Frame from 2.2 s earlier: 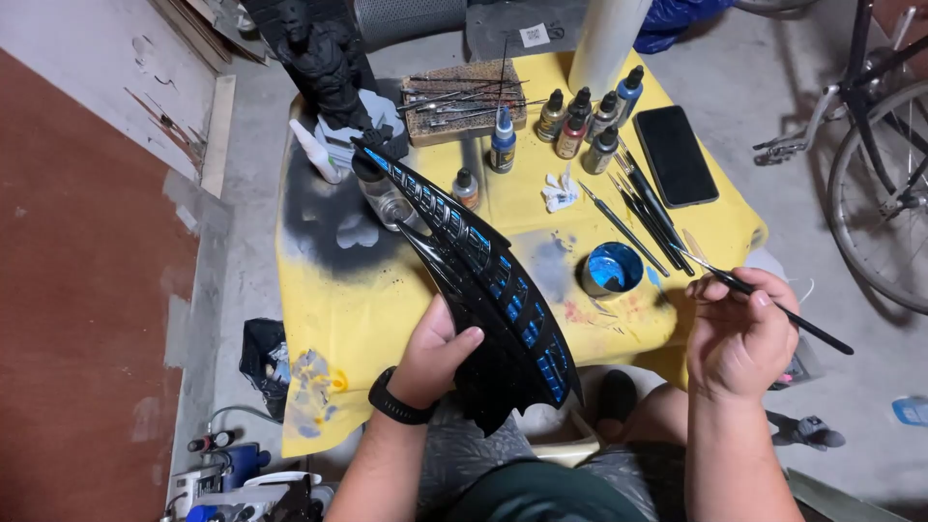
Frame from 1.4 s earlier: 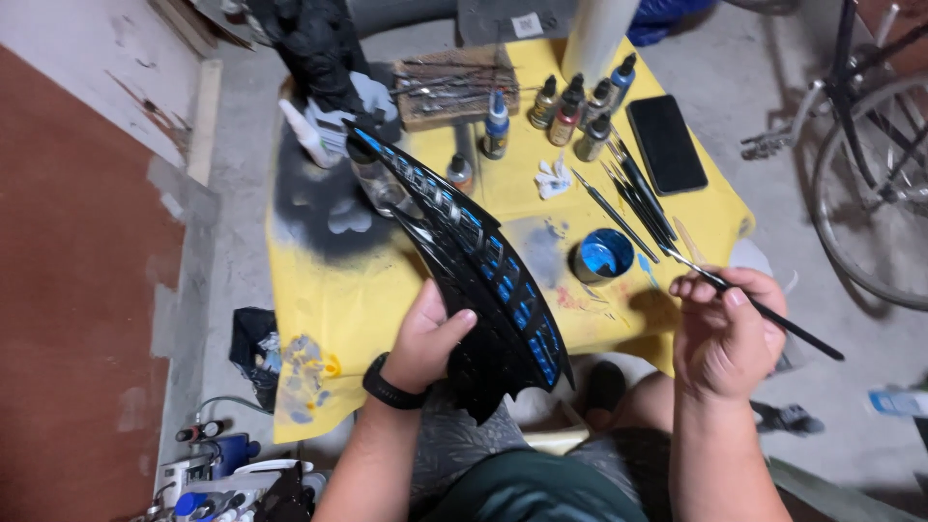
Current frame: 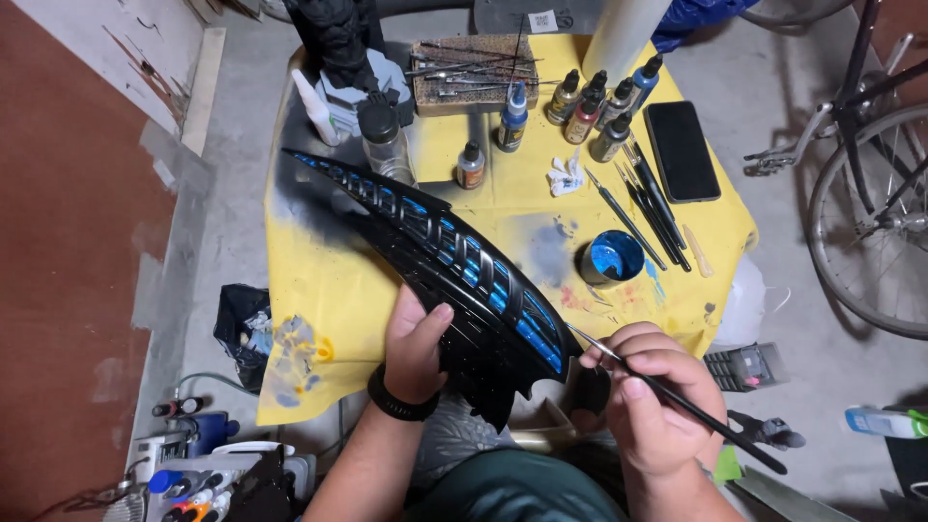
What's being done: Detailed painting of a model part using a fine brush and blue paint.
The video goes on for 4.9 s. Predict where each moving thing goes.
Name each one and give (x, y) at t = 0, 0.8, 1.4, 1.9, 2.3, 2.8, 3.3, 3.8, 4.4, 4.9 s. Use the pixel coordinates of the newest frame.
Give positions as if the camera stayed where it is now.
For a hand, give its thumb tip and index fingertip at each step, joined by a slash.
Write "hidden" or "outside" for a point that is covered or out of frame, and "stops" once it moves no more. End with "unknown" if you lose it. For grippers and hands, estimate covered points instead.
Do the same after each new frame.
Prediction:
black and blue model wing: (457, 284) (464, 293) (472, 306) (480, 340) (468, 334) (416, 355) (460, 325) (463, 328) (461, 320) (483, 334)
fine black paintbrush: (673, 396) (671, 391) (692, 376) (707, 337) (730, 372) (638, 361) (605, 252) (572, 230) (622, 381) (622, 378)
left hand: (448, 307)/(445, 259) (457, 317)/(456, 261) (470, 335)/(468, 277) (483, 361)/(493, 318) (492, 356)/(493, 324) (457, 392)/(465, 336) (396, 341)/(479, 328) (401, 308)/(498, 292) (415, 309)/(485, 281) (442, 316)/(508, 347)
right hand: (630, 384)/(631, 366) (627, 378)/(619, 359) (658, 361)/(655, 347) (678, 319)/(684, 304) (697, 361)/(702, 342) (623, 334)/(607, 310) (579, 216)/(590, 209) (538, 201)/(542, 186) (577, 373)/(586, 352) (577, 386)/(565, 369)

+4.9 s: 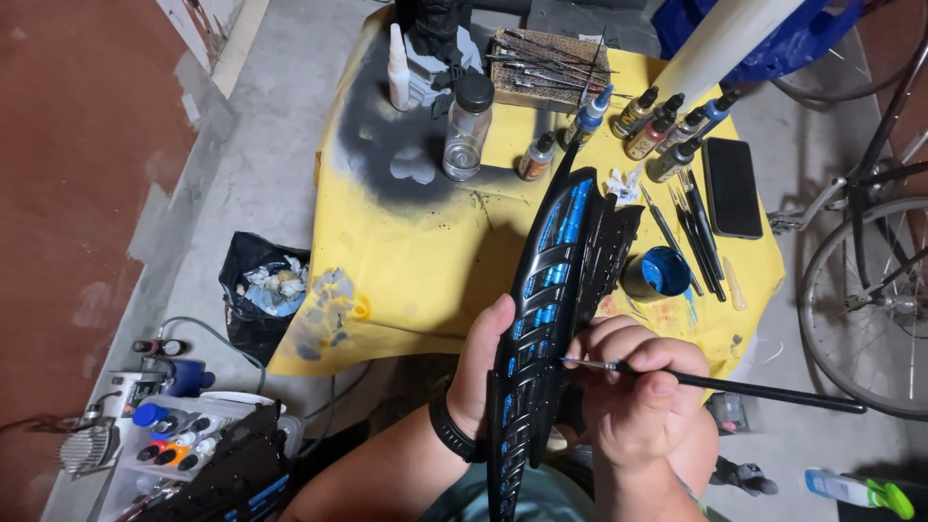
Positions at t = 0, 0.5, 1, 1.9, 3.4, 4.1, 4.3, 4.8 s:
fine black paintbrush: (708, 383) (703, 392) (687, 412) (683, 411) (673, 417) (681, 414) (682, 411) (688, 403)
left hand: (507, 297)/(572, 339) (524, 302)/(589, 325) (519, 288)/(583, 307) (524, 291)/(579, 315) (524, 290)/(575, 330) (525, 289)/(576, 323) (523, 289)/(579, 326) (525, 289)/(581, 311)
right hand: (664, 383)/(639, 367) (648, 385)/(634, 371) (619, 387)/(613, 369) (613, 380)/(610, 366) (610, 384)/(607, 369) (621, 381)/(613, 371) stops

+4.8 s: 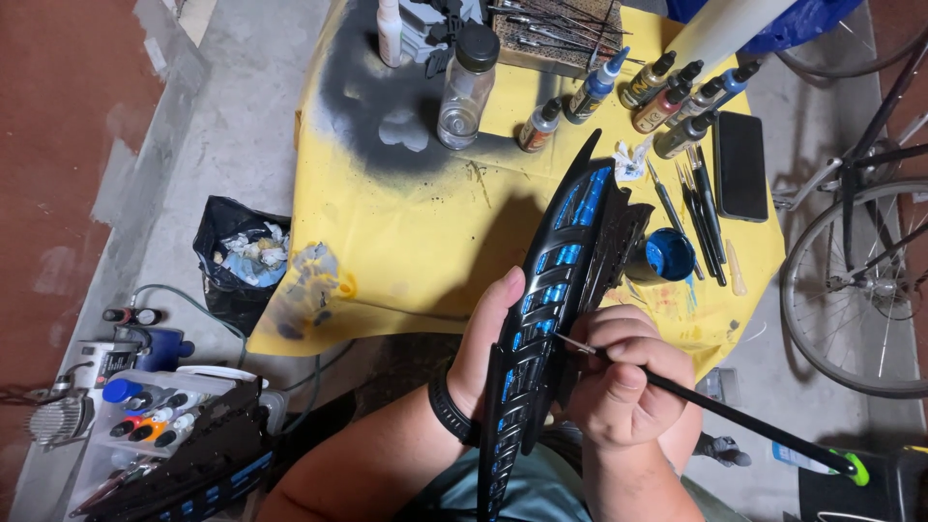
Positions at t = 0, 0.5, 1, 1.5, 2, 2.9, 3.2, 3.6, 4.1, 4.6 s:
fine black paintbrush: (699, 400) (693, 399) (694, 399) (695, 392) (701, 378) (699, 365) (697, 360) (700, 359) (709, 354) (702, 352)
right hand: (632, 372)/(620, 358) (623, 370)/(614, 353) (620, 370)/(612, 356) (617, 367)/(607, 353) (626, 359)/(612, 349) (619, 349)/(604, 354) (615, 348)/(603, 347) (622, 342)/(607, 346) (635, 342)/(620, 338) (627, 342)/(615, 338)

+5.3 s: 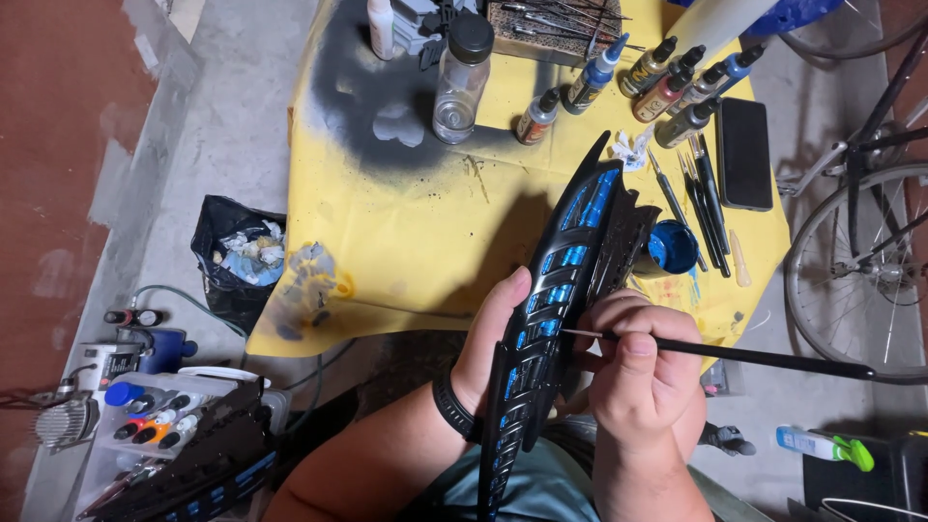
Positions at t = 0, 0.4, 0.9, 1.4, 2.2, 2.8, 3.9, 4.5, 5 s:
black and blue model wing: (551, 309) (551, 310) (551, 300) (496, 260) (503, 257) (544, 283) (544, 296) stops
fine black paintbrush: (710, 351) (710, 356) (742, 369) (775, 280) (769, 271) (724, 352) (683, 383) stops
left hand: (527, 271)/(589, 304) (528, 273)/(592, 311) (518, 273)/(597, 305) (440, 242)/(526, 216) (460, 235)/(532, 215) (504, 263)/(589, 266) (508, 277)/(591, 287) (509, 278)/(591, 292) (509, 276)/(594, 276)
right hand: (639, 336)/(621, 338) (636, 343)/(614, 351) (685, 354)/(665, 342) (739, 264)/(722, 262) (739, 251)/(735, 247) (673, 338)/(661, 320) (612, 342)/(611, 324) stops

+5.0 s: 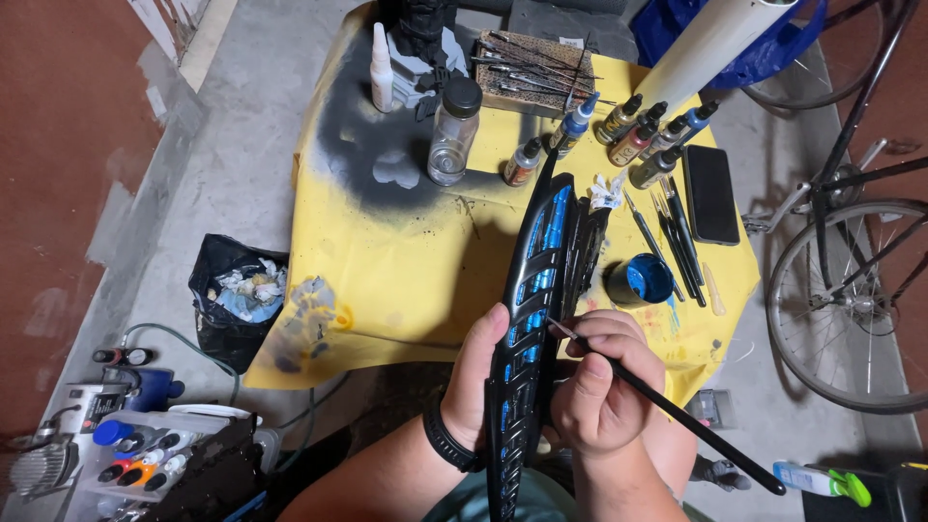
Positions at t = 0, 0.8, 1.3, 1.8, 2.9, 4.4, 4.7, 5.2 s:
fine black paintbrush: (661, 402) (657, 397) (659, 396) (665, 396) (694, 385) (700, 378) stops
left hand: (501, 307)/(579, 307) (505, 303)/(581, 296) (503, 305)/(575, 313) (503, 305)/(579, 320) (508, 312)/(576, 332) (512, 319)/(588, 359) (514, 318)/(587, 338) (516, 318)/(583, 349)
right hand: (599, 360)/(595, 347) (594, 357)/(593, 344) (599, 355)/(597, 342) (605, 359)/(598, 348) (626, 359)/(618, 350) (622, 356)/(616, 352) (619, 355)/(609, 348) (626, 352)/(618, 348)

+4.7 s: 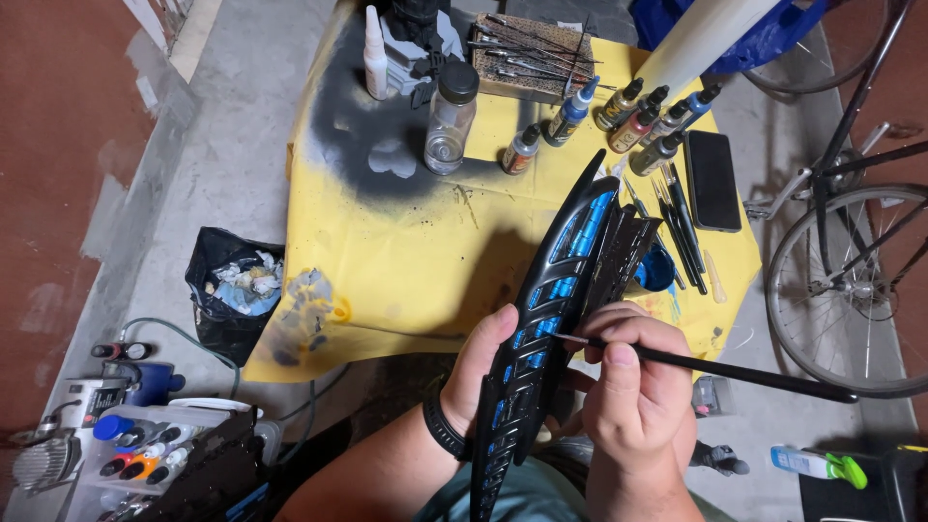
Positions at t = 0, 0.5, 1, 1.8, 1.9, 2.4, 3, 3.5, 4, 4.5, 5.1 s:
black and blue model wing: (547, 325) (546, 324) (547, 324) (546, 323) (545, 322) (545, 320) (542, 319) (512, 308) (509, 294) (516, 297) (540, 314)
fine black paintbrush: (700, 365) (705, 361) (707, 362) (700, 358) (706, 356) (699, 362) (694, 360) (797, 332) (700, 270) (746, 291) (718, 340)
left hand: (513, 308)/(588, 328) (515, 309)/(583, 339) (513, 309)/(585, 341) (510, 309)/(586, 344) (509, 308)/(586, 335) (512, 307)/(584, 342) (506, 307)/(582, 344) (472, 290)/(546, 274) (462, 279)/(536, 259) (473, 283)/(540, 265) (502, 298)/(578, 287)
right hand: (620, 345)/(609, 339) (627, 342)/(619, 338) (633, 342)/(621, 338) (625, 338)/(612, 338) (632, 337)/(618, 337) (623, 341)/(610, 336) (620, 342)/(610, 336) (734, 300)/(750, 298) (672, 264)/(671, 261) (714, 274)/(708, 276) (664, 325)/(650, 312)

